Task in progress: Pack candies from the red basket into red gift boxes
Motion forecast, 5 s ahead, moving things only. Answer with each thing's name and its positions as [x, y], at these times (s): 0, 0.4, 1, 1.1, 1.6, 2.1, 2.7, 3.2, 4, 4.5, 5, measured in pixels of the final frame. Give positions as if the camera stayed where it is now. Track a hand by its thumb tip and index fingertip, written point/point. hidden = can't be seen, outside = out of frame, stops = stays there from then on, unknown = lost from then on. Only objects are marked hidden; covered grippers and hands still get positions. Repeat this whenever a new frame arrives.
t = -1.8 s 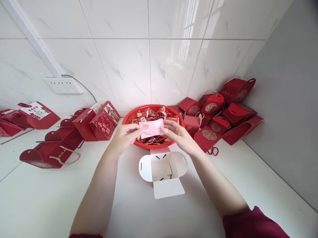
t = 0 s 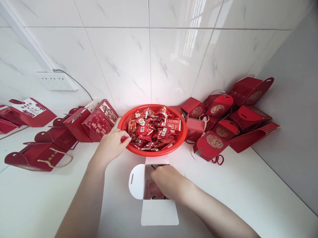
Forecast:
red and gold candy packet: hidden hidden [146, 121] [154, 125] [157, 133] [134, 115] [130, 127] stops
dark red candy packet with white emblem: hidden hidden hidden hidden hidden hidden hidden hidden hidden [152, 145] [153, 154]
left hand: [131, 138]/[130, 141] [133, 136]/[136, 136] [130, 131]/[139, 127] [128, 133]/[142, 132] [151, 139]/[153, 133] [132, 126]/[131, 124] [146, 143]/[144, 150] [140, 140]/[142, 143] [141, 137]/[138, 141] [151, 147]/[149, 151] [152, 167]/[148, 167]
right hand: [163, 188]/[160, 189] [161, 191]/[161, 194] [161, 159]/[160, 162] [161, 147]/[159, 145] [164, 138]/[165, 141] [167, 135]/[165, 132] [167, 137]/[165, 139] [166, 138]/[165, 141] [170, 138]/[167, 141] [157, 148]/[154, 144] [159, 163]/[158, 162]

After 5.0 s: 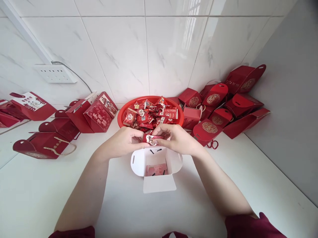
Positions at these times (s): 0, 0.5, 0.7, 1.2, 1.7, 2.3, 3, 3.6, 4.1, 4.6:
dark red candy packet with white emblem: [151, 139] [156, 161] stops
left hand: [150, 145]/[146, 146] [139, 134]/[139, 137] [140, 133]/[140, 132] [145, 143]/[147, 139] stops
right hand: [156, 140]/[155, 140] [161, 149]/[161, 153] [166, 137]/[165, 143] [155, 137]/[153, 144] [157, 126]/[147, 130] [154, 122]/[146, 125] [145, 133]/[146, 128] [157, 115]/[155, 112] [156, 114]/[160, 118] [150, 117]/[153, 128]

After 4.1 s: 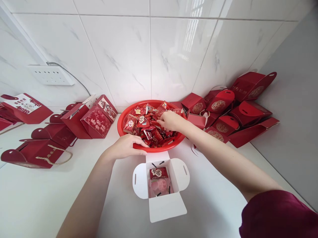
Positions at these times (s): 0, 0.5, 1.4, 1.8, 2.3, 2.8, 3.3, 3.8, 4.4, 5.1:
small orange-red candy packet: hidden hidden hidden hidden hidden [165, 126] [166, 150] [165, 153] [159, 160] [159, 155]
left hand: [148, 154]/[149, 149] [149, 154]/[149, 150] [149, 154]/[149, 150] [149, 154]/[149, 150] [148, 154]/[149, 150] [149, 152]/[151, 144] [169, 157]/[169, 155] [167, 159]/[162, 162] [170, 169]/[161, 172] [163, 167]/[160, 171]
right hand: [159, 122]/[163, 125] [153, 124]/[156, 135] [170, 133]/[158, 129] [170, 126]/[162, 127] [159, 136]/[159, 133] [163, 125]/[161, 124] [171, 151]/[175, 145] [170, 156]/[171, 157] [167, 157]/[174, 171] [167, 152]/[171, 167]

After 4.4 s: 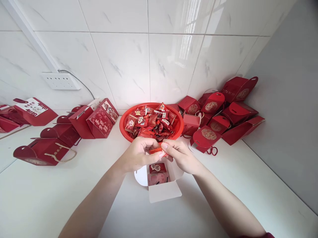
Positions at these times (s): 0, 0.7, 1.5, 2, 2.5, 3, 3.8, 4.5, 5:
red gift box with white lining and rope handle: [160, 174] [160, 174] [160, 174] [160, 174] [160, 174] [160, 174] [160, 174] [163, 177] [162, 181]
small orange-red candy packet: [157, 151] [157, 148] [161, 162] [153, 170] stops
left hand: [166, 154]/[158, 158] [160, 154]/[158, 158] [143, 153]/[145, 154] [146, 154]/[147, 154] [149, 137]/[141, 143] [147, 135]/[140, 142] [147, 135]/[142, 140] [146, 169]/[153, 158] [148, 198]/[152, 172]
right hand: [162, 144]/[170, 157] [163, 141]/[167, 154] [165, 162]/[169, 166] [175, 145]/[174, 151] [199, 131]/[199, 137] [194, 124]/[193, 128] [184, 139]/[180, 143] [185, 205]/[178, 193] [177, 183]/[187, 190]

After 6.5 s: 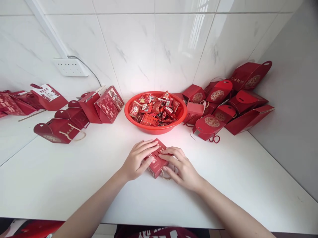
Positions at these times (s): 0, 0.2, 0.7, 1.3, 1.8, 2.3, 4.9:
red gift box with white lining and rope handle: [158, 159] [157, 159] [159, 158] [158, 153] [157, 151] [156, 152] hidden
left hand: [152, 156]/[159, 145] [156, 167]/[160, 148] [156, 169]/[156, 143] [156, 169]/[159, 146] [156, 164]/[158, 158] [153, 161]/[156, 159] [106, 108]/[107, 94]
right hand: [165, 168]/[159, 156] [166, 167]/[160, 155] [169, 165]/[164, 151] [170, 164]/[164, 152] [172, 162]/[167, 149] [170, 163]/[164, 152] [216, 96]/[210, 94]

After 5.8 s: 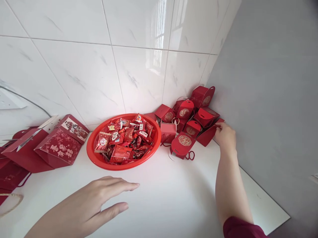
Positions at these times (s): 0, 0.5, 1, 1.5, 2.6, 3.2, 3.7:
pinkish-red gift box with red cord handle: [168, 132] [168, 132] [168, 132] [178, 121] [137, 207] [142, 195] [142, 192]
left hand: [118, 208]/[134, 186] [116, 207]/[130, 184] [125, 215]/[138, 193] [104, 234]/[123, 200] [125, 221]/[109, 231] [125, 205]/[116, 228] [134, 202]/[127, 211]
right hand: [219, 128]/[215, 124] [211, 129]/[217, 122] [177, 123]/[180, 119] [195, 116]/[194, 117] [138, 213]/[144, 214] [152, 192]/[165, 194] [154, 187]/[159, 199]

